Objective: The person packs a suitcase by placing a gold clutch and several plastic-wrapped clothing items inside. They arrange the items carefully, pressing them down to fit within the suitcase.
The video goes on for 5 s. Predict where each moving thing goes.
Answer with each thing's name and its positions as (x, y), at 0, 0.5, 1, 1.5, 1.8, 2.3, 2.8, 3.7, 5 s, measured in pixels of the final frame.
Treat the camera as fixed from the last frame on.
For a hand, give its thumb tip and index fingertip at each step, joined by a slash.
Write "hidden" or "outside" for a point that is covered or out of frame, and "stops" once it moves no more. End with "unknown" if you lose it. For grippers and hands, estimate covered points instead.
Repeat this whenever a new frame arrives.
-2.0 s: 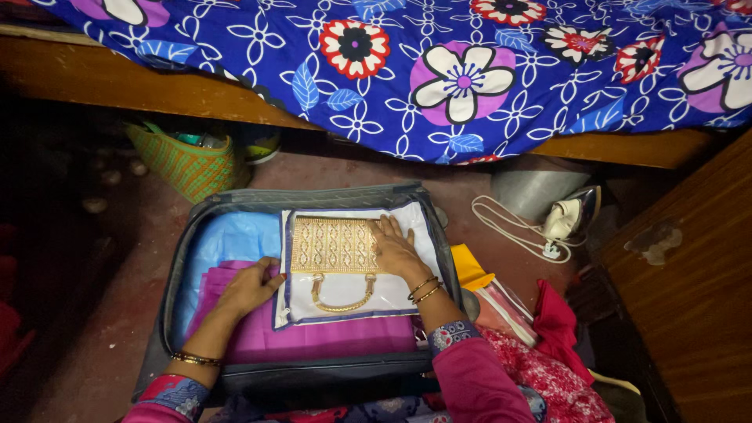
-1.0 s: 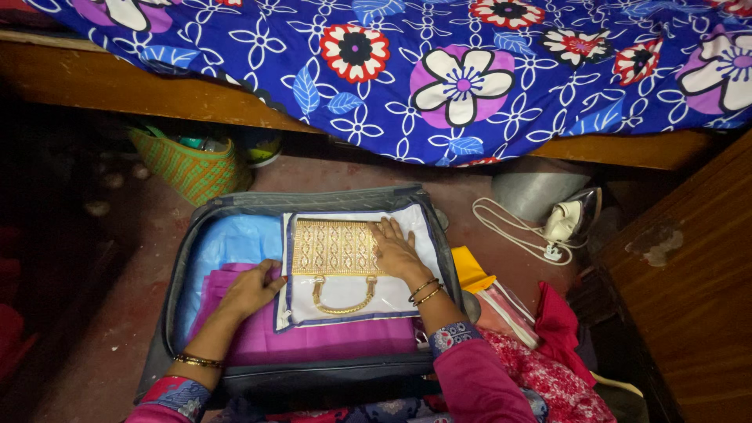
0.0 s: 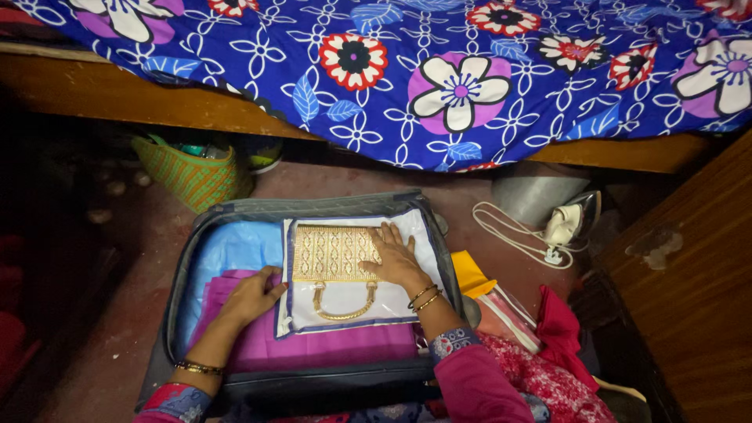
left hand: (286, 286)/(276, 271) (286, 287)/(276, 272) (286, 287)/(276, 272) (286, 286)/(277, 270) (286, 286)/(277, 270) (286, 286)/(276, 269) (286, 286)/(277, 269) (288, 284)/(281, 269) (298, 305)/(291, 280)
right hand: (362, 267)/(371, 228) (362, 267)/(373, 229) (322, 301)/(317, 259) (328, 294)/(324, 263) (328, 293)/(325, 267) (328, 292)/(325, 267) (329, 292)/(326, 267) (363, 264)/(352, 255) (367, 267)/(374, 224)

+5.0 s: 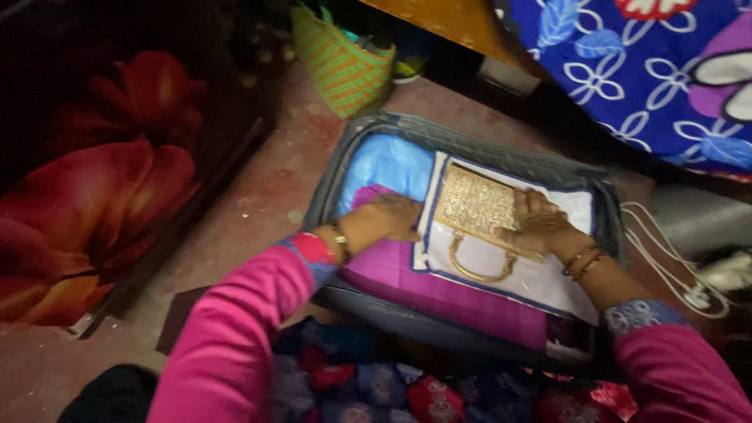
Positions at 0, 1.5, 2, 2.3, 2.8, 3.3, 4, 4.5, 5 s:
left hand: (418, 241)/(415, 213) (450, 231)/(438, 172) stops
right hand: (495, 232)/(518, 189) (509, 248)/(521, 195) (509, 247)/(519, 201) (510, 247)/(515, 207) (521, 201)/(539, 178) (530, 222)/(542, 193) (547, 230)/(562, 200) (548, 231)/(563, 197) (498, 254)/(516, 198)

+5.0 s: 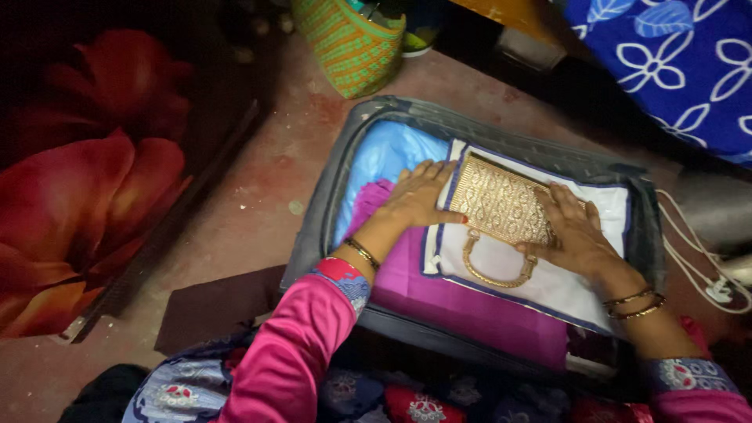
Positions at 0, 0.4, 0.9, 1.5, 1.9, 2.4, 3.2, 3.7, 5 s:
gold clutch in clear and white zip pouch: (524, 234) (524, 234) (524, 234) (524, 234) (524, 234) (513, 230) (503, 228) stops
left hand: (463, 224)/(451, 161) (459, 225)/(449, 163) (451, 222)/(445, 161) (453, 215)/(441, 165) (430, 236)/(420, 201) (468, 190)/(445, 171) (455, 169)/(434, 164) (456, 209)/(449, 163) (446, 183)/(442, 167)
right hand: (518, 250)/(538, 191) (523, 244)/(542, 196) (548, 252)/(553, 214) (539, 299)/(556, 229) (592, 234)/(616, 202) (576, 247)/(591, 211) (557, 191)/(588, 183) (545, 266)/(570, 187) (561, 195)/(588, 182)

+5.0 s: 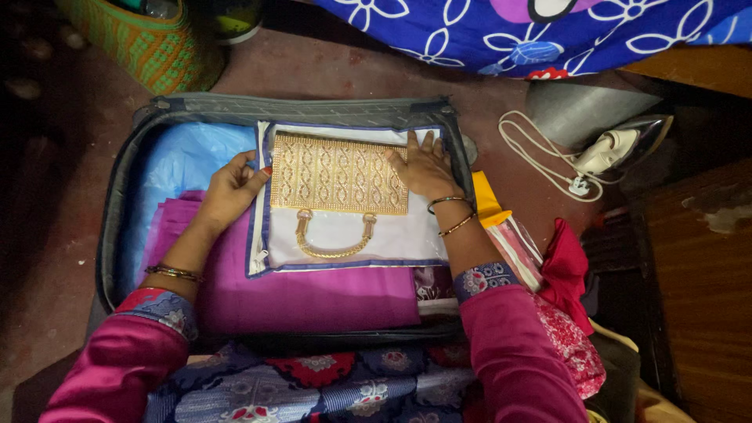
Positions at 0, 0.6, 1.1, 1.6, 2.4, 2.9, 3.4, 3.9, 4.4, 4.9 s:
left hand: (268, 173)/(263, 157) (268, 171)/(261, 156) (269, 171)/(259, 155) (268, 173)/(248, 141) stops

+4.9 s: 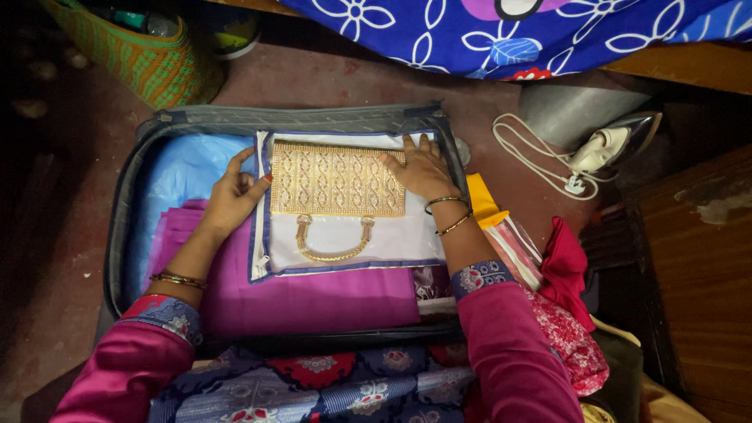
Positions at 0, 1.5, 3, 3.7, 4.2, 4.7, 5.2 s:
left hand: (268, 181)/(251, 149) (333, 238)/(319, 176) (318, 234)/(305, 173) stops
right hand: (381, 157)/(407, 135) (362, 205)/(381, 145) (455, 273)/(457, 265) (440, 269)/(445, 251) (461, 261)/(466, 254) (496, 261)/(507, 262) (455, 261)/(461, 251)

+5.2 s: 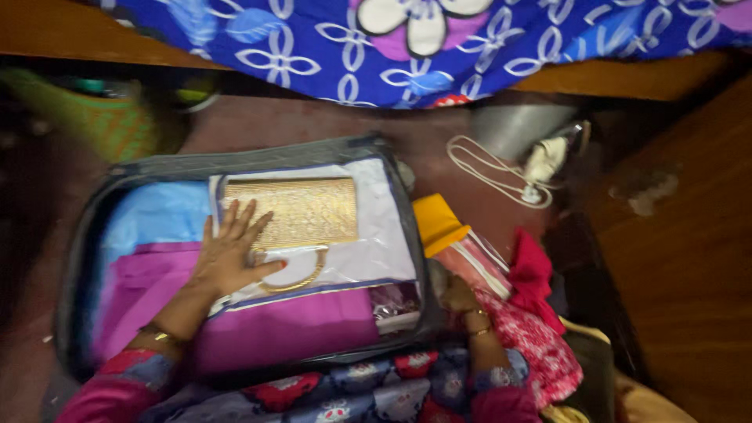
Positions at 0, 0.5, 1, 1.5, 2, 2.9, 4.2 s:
orange garment in clear plastic cover: (472, 268) (473, 267) (472, 267) (479, 257) (546, 212) (280, 264) (276, 266)
left hand: (284, 270)/(268, 212) (288, 273)/(275, 216) (288, 274)/(274, 216) (286, 274)/(273, 218) (284, 276)/(271, 218) (243, 240)/(220, 206) (192, 228)/(194, 224)
right hand: (429, 280)/(435, 269) (471, 269)/(483, 266) (472, 276)/(490, 272) (511, 265)/(524, 266) (634, 237)/(650, 228) (376, 188)/(380, 176) (364, 213)/(382, 181)

